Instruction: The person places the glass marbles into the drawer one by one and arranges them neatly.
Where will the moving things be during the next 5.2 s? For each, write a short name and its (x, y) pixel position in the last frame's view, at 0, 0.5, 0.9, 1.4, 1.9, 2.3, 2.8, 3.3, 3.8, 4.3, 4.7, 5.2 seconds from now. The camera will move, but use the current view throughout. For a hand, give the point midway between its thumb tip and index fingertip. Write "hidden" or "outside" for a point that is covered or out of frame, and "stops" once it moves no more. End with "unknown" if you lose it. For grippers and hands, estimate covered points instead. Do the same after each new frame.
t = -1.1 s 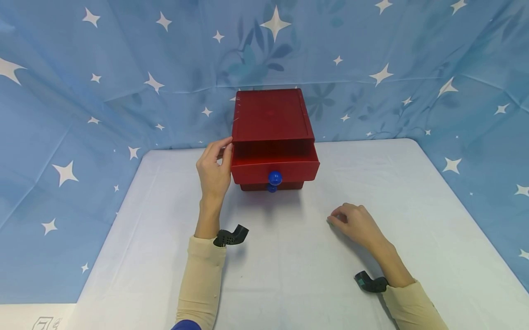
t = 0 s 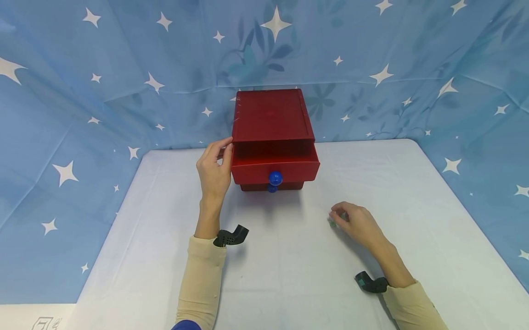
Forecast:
green glass marble: (331, 215) (331, 214) (332, 214) (332, 214) (332, 213) (332, 213) (332, 211) (332, 210) (330, 208) (327, 207) (326, 206) (323, 203)
right hand: (337, 214) (337, 215) (337, 215) (337, 215) (337, 215) (337, 214) (337, 213) (336, 212) (335, 211) (333, 210) (332, 209) (328, 207)

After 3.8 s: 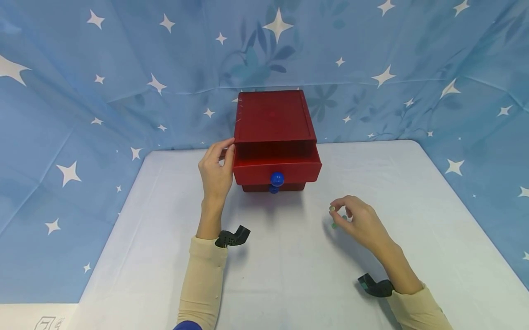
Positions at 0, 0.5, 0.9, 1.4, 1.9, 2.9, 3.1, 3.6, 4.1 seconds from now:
green glass marble: (332, 209) (329, 208) (328, 207) (325, 204) (321, 201) (314, 193) (314, 191) (309, 184) (305, 176)
right hand: (337, 212) (335, 211) (334, 210) (330, 208) (327, 204) (319, 197) (319, 195) (313, 187) (309, 181)

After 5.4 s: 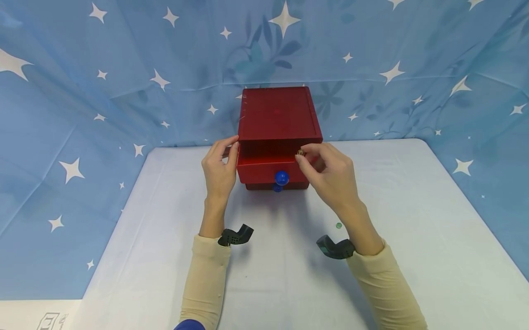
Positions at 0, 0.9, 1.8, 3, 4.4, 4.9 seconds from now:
green glass marble: (300, 152) (290, 141) hidden hidden hidden hidden
right hand: (304, 155) (293, 143) (295, 145) (309, 152) (311, 164) (312, 164)

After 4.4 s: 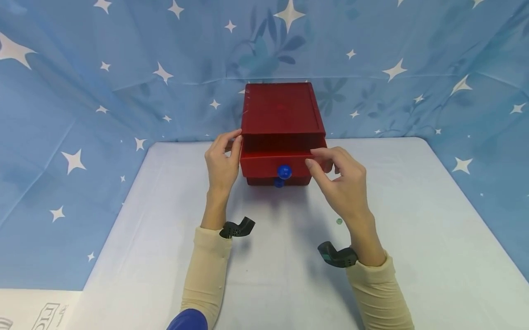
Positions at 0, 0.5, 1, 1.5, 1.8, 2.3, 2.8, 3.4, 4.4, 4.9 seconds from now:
right hand: (315, 158) (316, 158) (317, 160) (325, 159) (330, 158) (338, 156) (361, 150) (366, 159) (371, 170) (376, 173)

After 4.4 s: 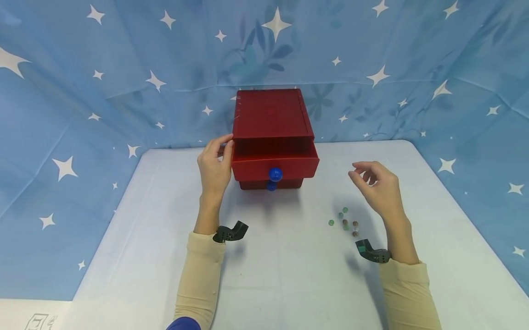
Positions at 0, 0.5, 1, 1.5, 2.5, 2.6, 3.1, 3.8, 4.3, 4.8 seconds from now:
right hand: (359, 171) (364, 173) (359, 181) (354, 193) (351, 204) (351, 205) (351, 209) stops

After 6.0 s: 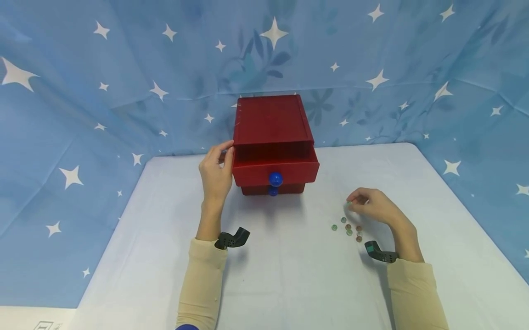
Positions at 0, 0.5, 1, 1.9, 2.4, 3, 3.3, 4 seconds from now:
green glass marble: (350, 204) (351, 200) (351, 196) (351, 190) (350, 188) (349, 185) (349, 184) (344, 181)
right hand: (355, 206) (356, 202) (356, 198) (356, 192) (355, 191) (354, 188) (354, 188) (350, 183)

